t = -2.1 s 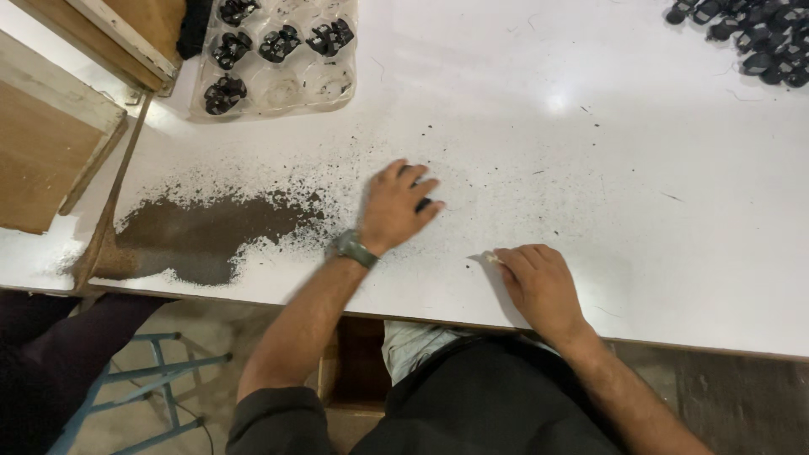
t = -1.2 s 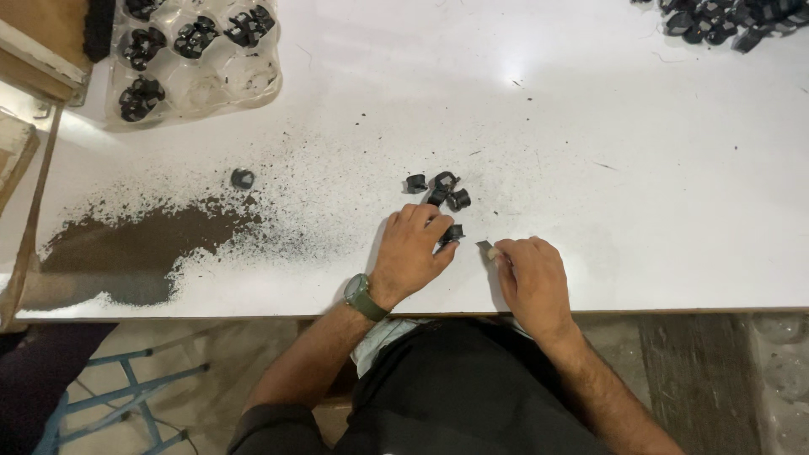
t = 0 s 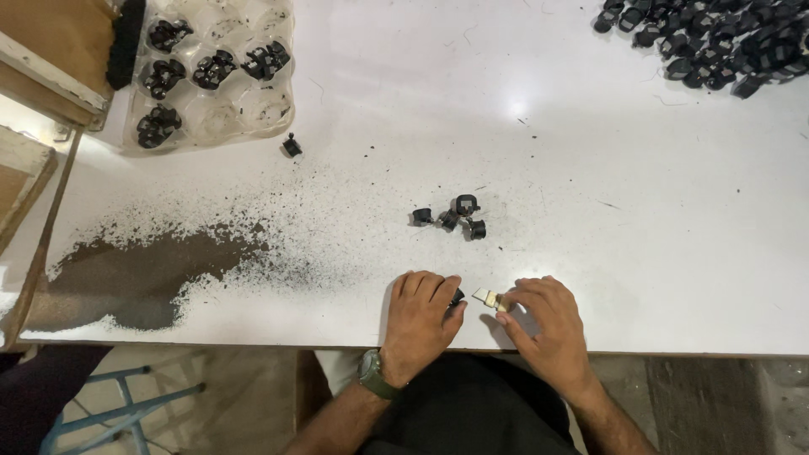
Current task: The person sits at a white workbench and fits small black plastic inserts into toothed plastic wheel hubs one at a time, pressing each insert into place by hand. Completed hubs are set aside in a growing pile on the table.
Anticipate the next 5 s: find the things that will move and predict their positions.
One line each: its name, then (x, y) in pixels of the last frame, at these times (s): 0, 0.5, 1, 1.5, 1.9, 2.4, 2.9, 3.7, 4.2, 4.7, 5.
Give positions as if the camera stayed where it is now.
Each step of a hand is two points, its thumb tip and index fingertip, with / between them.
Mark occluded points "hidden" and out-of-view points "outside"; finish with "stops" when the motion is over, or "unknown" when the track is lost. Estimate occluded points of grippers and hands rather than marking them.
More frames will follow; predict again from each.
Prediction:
small blade with taped handle: (489, 298) (489, 301) (489, 301) (489, 301) (489, 301) (489, 301) (494, 280) (487, 284) (483, 323) hidden hidden
small black plastic insert: (455, 298) (402, 312) (387, 336) (400, 323) (411, 312) (427, 296) (450, 275) (466, 295) (463, 298) stops
left hand: (463, 308)/(456, 280) (410, 321)/(400, 293) (397, 335)/(390, 313) (392, 335)/(385, 317) (393, 328)/(386, 310) (437, 308)/(430, 274) (435, 292)/(450, 258) (452, 310)/(452, 303) stops
right hand: (499, 318)/(510, 301) (539, 321)/(550, 318) (520, 341)/(541, 321) (512, 350)/(511, 343) (511, 338)/(511, 328) (502, 317)/(516, 289) (497, 288)/(506, 279) (464, 310)/(478, 294) (480, 330)/(486, 317) (470, 328)/(472, 320) (467, 329)/(470, 319)

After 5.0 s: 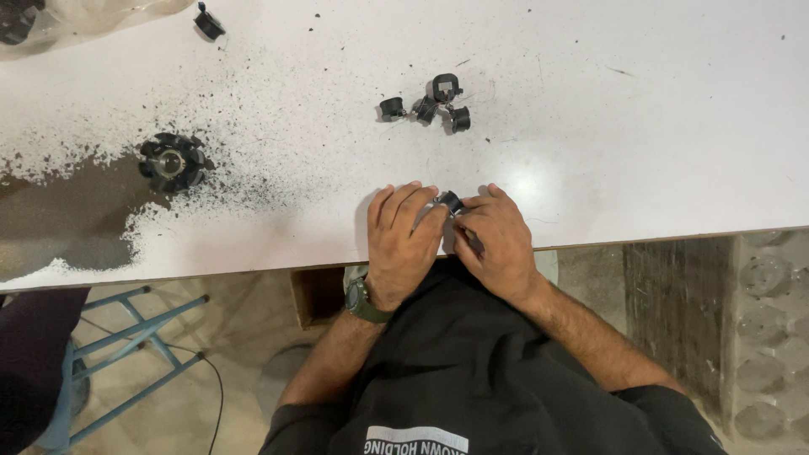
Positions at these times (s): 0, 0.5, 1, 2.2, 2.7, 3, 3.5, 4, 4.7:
small blade with taped handle: hidden hidden hidden (468, 193) (467, 202) (461, 204) (481, 213) (478, 256) (472, 222)
small black plastic insert: (450, 202) (449, 205) (447, 203) (448, 212) (446, 219) (444, 223) (452, 216) (459, 215) (539, 135)
left hand: (439, 218)/(443, 208) (440, 218)/(438, 211) (435, 221)/(434, 218) (429, 222)/(433, 204) (423, 231)/(424, 224) (434, 229)/(434, 223) (435, 226)/(429, 226) (444, 225)/(438, 222) (481, 107)/(443, 104)
right hand: (456, 229)/(460, 220) (455, 230)/(458, 223) (456, 234)/(459, 235) (455, 228)/(461, 206) (445, 235)/(458, 213) (444, 238)/(453, 214) (466, 231)/(469, 219) (464, 233)/(464, 229) (536, 172)/(529, 160)

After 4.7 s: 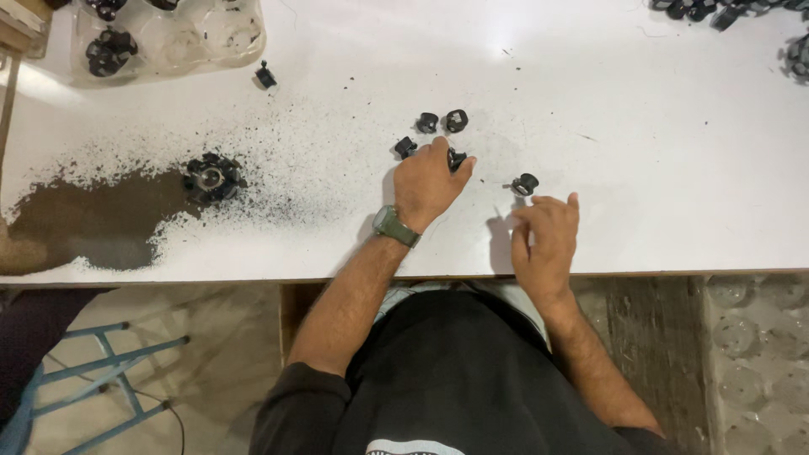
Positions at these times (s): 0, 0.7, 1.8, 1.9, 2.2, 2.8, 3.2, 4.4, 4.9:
small blade with taped handle: (465, 257) (458, 228) (462, 280) (464, 282) (466, 288) (464, 288) (464, 287) (466, 230) (457, 236)
small black plastic insert: (455, 159) (456, 252) (447, 250) (447, 250) (447, 251) stops
left hand: (476, 164)/(444, 160) (429, 265)/(446, 242) (423, 275)/(418, 264) (435, 276)/(427, 257) (436, 262)/(435, 254) (438, 265)/(439, 260) (434, 264)/(433, 258) (427, 254)/(426, 233) (421, 258)/(420, 249)
right hand: (521, 221)/(515, 210) (445, 264)/(450, 236) (454, 275)/(456, 267) (454, 275)/(455, 266) (454, 274)/(456, 266) (452, 276)/(452, 268) (451, 276)/(453, 270) (451, 268)/(456, 241) (442, 269)/(450, 246)

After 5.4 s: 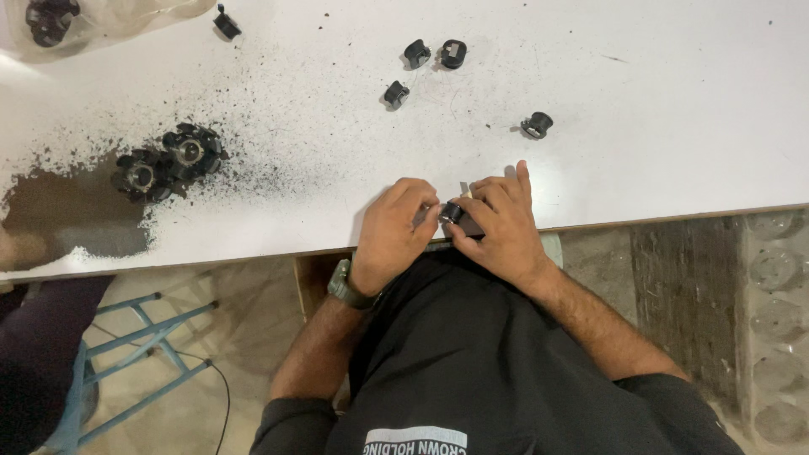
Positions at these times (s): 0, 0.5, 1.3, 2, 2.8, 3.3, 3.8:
small blade with taped handle: (465, 191) (469, 189) (481, 245) (488, 180) (474, 188) (479, 245) (478, 248)
small black plastic insert: (450, 212) (452, 211) (459, 211) (518, 132) stops
small black plastic insert: (396, 92) (396, 92) (396, 92) (418, 137) (450, 210) stops
left hand: (436, 208)/(433, 200) (433, 213)/(429, 209) (449, 219)/(442, 215) (419, 144)/(420, 131) (439, 224)/(438, 216) stops
right hand: (453, 229)/(458, 202) (458, 225)/(460, 201) (466, 230)/(466, 224) (489, 206)/(480, 191) (461, 225)/(468, 207) (463, 234)/(464, 226) (464, 232)/(463, 228)

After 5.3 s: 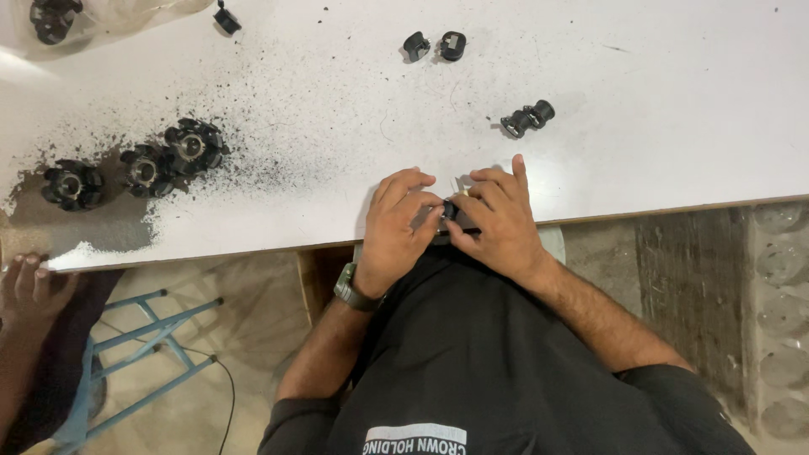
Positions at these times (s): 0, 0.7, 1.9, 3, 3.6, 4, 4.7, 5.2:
small blade with taped handle: (463, 186) (463, 188) (467, 188) hidden (476, 183) (460, 185) (485, 240) (482, 241)
small black plastic insert: (449, 210) (448, 211) (450, 212) (484, 175) (581, 139) stops
small black plastic insert: (416, 45) (416, 45) (416, 45) (416, 45) (412, 109) (447, 211) (457, 210) (455, 206)
left hand: (437, 211)/(435, 203) (431, 217)/(430, 211) (435, 212)/(432, 207) (452, 197)/(447, 187) (415, 118)/(419, 96) (439, 221)/(442, 203) (444, 223)/(443, 217) (451, 220)/(448, 220)
right hand: (453, 223)/(455, 200) (452, 225)/(456, 203) (458, 225)/(460, 204) (493, 198)/(493, 191) (483, 204)/(469, 195) (452, 228)/(454, 199) (471, 233)/(471, 224) (466, 235)/(466, 225)

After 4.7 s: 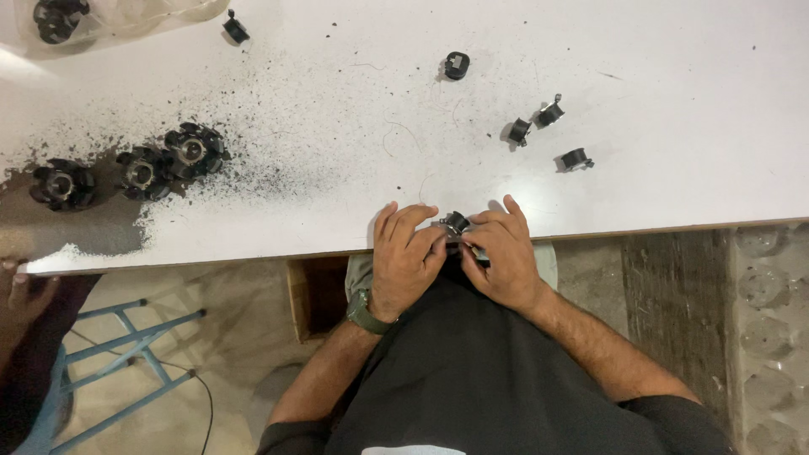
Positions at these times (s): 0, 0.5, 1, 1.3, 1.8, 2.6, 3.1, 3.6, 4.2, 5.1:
small blade with taped handle: (480, 255) (477, 256) (476, 233) (475, 219) (473, 195) (459, 206) (453, 210) hidden hidden (500, 180)
small black plastic insert: (455, 224) (453, 221) (452, 220) (451, 220) (450, 219) (445, 226) (445, 232) (450, 228) (456, 226) (613, 89)
small black plastic insert: (456, 64) (456, 64) (456, 64) (456, 64) (456, 64) (456, 64) (456, 64) (456, 64) (456, 64) (465, 181)
left hand: (440, 238)/(440, 231) (448, 234)/(445, 234) (440, 235)/(440, 230) (441, 235)/(443, 230) (429, 229)/(427, 216) (427, 235)/(426, 228) (431, 232)/(431, 225) (432, 236)/(424, 233) (442, 242)/(439, 236) (463, 194)/(461, 171)
right hand: (466, 248)/(467, 239) (462, 249)/(462, 240) (460, 253)/(463, 251) (462, 247)/(459, 242) (459, 236)/(465, 210) (444, 242)/(452, 218) (443, 247)/(447, 223) (459, 248)/(457, 237) (459, 251)/(456, 241) (486, 216)/(487, 192)

